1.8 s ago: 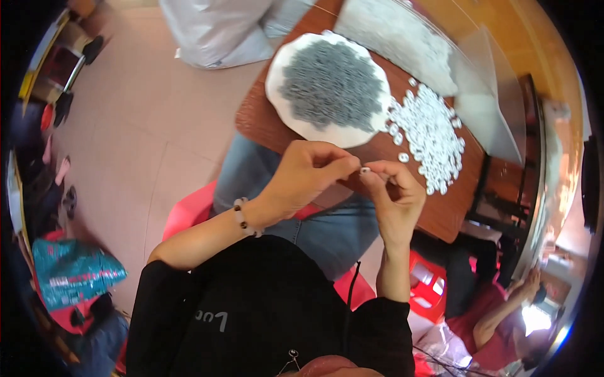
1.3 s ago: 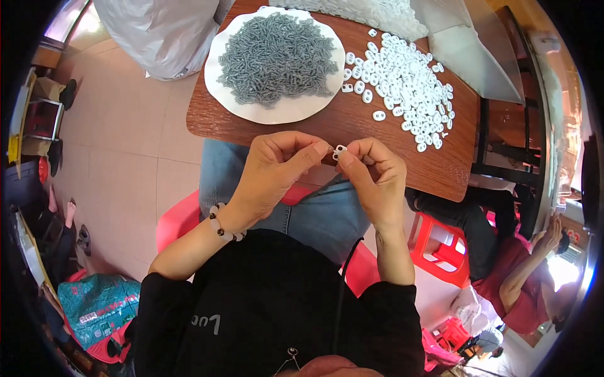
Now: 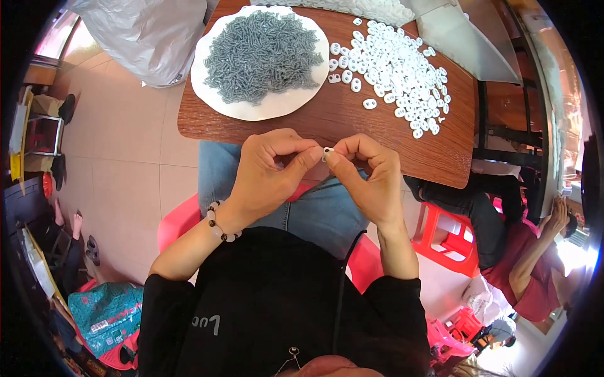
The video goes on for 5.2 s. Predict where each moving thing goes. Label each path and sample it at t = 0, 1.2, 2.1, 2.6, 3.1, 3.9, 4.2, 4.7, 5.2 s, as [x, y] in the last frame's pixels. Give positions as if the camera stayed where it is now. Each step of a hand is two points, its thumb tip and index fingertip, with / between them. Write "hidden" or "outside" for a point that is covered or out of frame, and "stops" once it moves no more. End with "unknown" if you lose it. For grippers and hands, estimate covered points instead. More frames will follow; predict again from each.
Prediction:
white two-hole plastic cord lock: [327, 154] [353, 120] [351, 122] [349, 123] [346, 127] [356, 121] [354, 122] hidden hidden
left hand: [318, 155]/[318, 153] [311, 163]/[314, 148] [315, 160]/[314, 144] [319, 158]/[319, 145] [315, 149]/[314, 143] [326, 124]/[326, 110] [324, 125]/[322, 121] [323, 141]/[322, 149] [319, 138]/[331, 166]
right hand: [331, 157]/[334, 158] [359, 123]/[351, 128] [360, 125]/[353, 130] [357, 126]/[351, 129] [353, 128]/[348, 130] [362, 125]/[358, 126] [361, 125]/[357, 127] [344, 146]/[337, 138] [331, 153]/[331, 146]

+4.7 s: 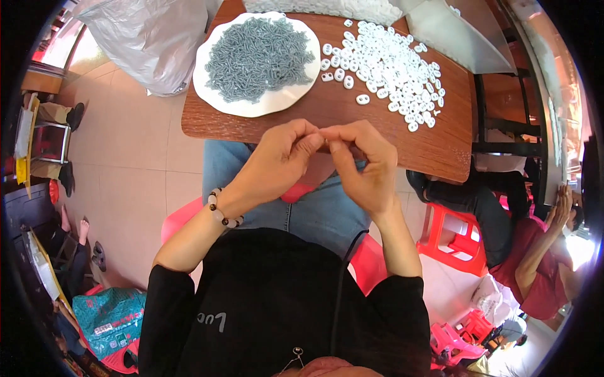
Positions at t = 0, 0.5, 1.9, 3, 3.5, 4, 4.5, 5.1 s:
left hand: [318, 136]/[319, 144] [313, 132]/[326, 159] [315, 140]/[319, 145] [320, 145]/[321, 148] stops
right hand: [339, 140]/[332, 132] [326, 147]/[325, 139] [336, 148]/[334, 140] [336, 151]/[337, 144] [335, 150]/[337, 143] [331, 154]/[334, 148] stops

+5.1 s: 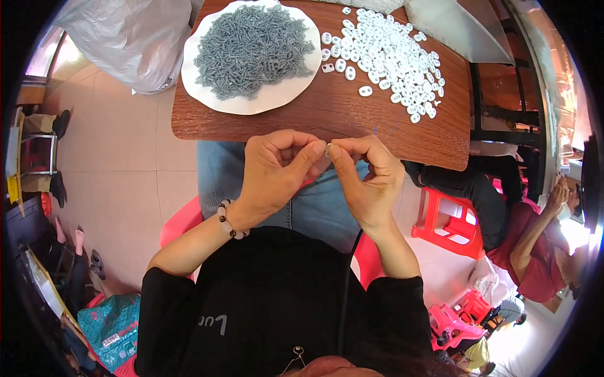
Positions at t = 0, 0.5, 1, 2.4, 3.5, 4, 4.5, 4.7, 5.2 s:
white two-hole plastic cord lock: [328, 149] [326, 148] [328, 146] [330, 142] [326, 142] [330, 142] [342, 131] [358, 73] [291, 2]
left hand: [321, 145]/[323, 149] [320, 146]/[323, 149] [318, 145]/[323, 146] [311, 130]/[325, 141] [319, 142]/[325, 143] [316, 139]/[324, 143] [318, 140]/[324, 144] [315, 141]/[316, 147] [311, 136]/[317, 144]
right hand: [335, 150]/[338, 146] [331, 150]/[334, 145] [335, 147]/[337, 141] [336, 144]/[338, 136] [333, 143]/[335, 138] [337, 144]/[339, 136] [350, 132]/[348, 123] [368, 75]/[366, 69] [311, 8]/[306, 5]

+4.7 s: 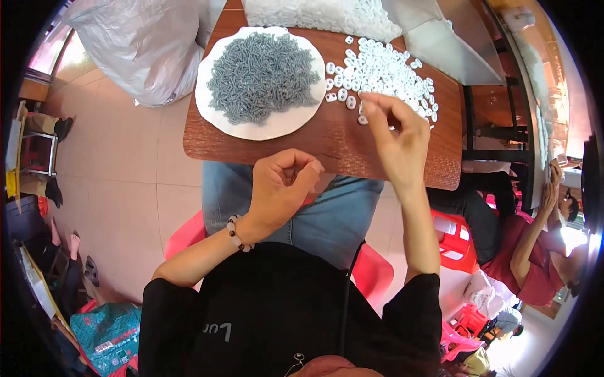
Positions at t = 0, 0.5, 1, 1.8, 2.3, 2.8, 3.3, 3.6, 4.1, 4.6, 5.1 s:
white two-hole plastic cord lock: [361, 107] [301, 32] [296, 33] stops
white two-hole plastic cord lock: [331, 97] [331, 97] [331, 97] [344, 137] [351, 162] [339, 165] [327, 169] [336, 164] [345, 171] [340, 177] [338, 178]
left hand: [319, 166]/[320, 172] [316, 161]/[321, 169] [314, 160]/[318, 164] [318, 160]/[320, 165] [319, 162]/[322, 166] [318, 159]/[329, 165] [313, 154]/[321, 163] [320, 159]/[326, 165] [325, 165]/[329, 169] [328, 171]/[330, 177] [327, 175]/[328, 180]
right hand: [370, 107]/[368, 100] [319, 37]/[314, 34] [353, 88]/[351, 79] [358, 126]/[359, 115] [351, 165]/[356, 155] [334, 180]/[336, 174] [337, 175]/[337, 168] [342, 172]/[343, 166] [351, 171]/[346, 167] [346, 181]/[342, 181] [343, 182]/[341, 181]

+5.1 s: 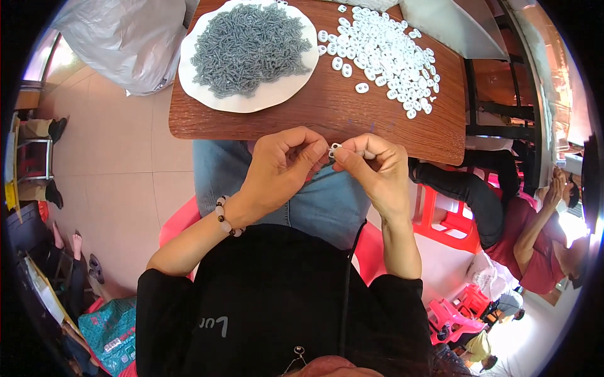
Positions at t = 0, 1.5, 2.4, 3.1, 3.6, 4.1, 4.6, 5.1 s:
white two-hole plastic cord lock: [334, 150] [330, 148] [326, 148] [328, 139] [333, 133] [347, 130] hidden hidden
left hand: [322, 147]/[323, 153] [320, 140]/[324, 151] [316, 146]/[317, 153] [313, 131]/[323, 143] [314, 133]/[325, 130] [310, 104]/[337, 118] [313, 109]/[337, 123] [343, 142]/[343, 140]
right hand: [339, 154]/[338, 154] [335, 151]/[332, 152] [329, 151]/[328, 153] [333, 141]/[328, 144] [339, 135]/[335, 139] [353, 134]/[356, 130] [346, 150]/[346, 140] [360, 151]/[364, 142]

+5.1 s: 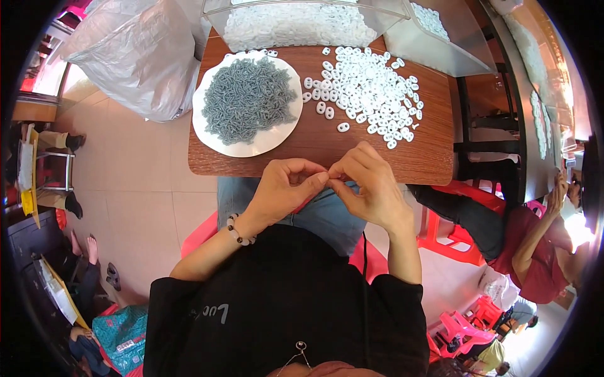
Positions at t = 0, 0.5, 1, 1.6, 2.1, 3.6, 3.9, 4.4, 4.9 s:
left hand: [323, 177]/[327, 173] [318, 185]/[317, 188] [316, 188]/[318, 192] [318, 181]/[321, 187] [318, 168]/[324, 174] [327, 157]/[333, 159] [329, 160]/[334, 160] [329, 163]/[333, 164] [330, 166]/[333, 164]
right hand: [338, 184]/[340, 177] [330, 192]/[331, 187] [331, 195]/[333, 190] [333, 187]/[335, 182] [336, 174]/[335, 168] [351, 163]/[348, 165] [349, 163]/[347, 166] [345, 164]/[344, 166] [341, 164]/[340, 168]

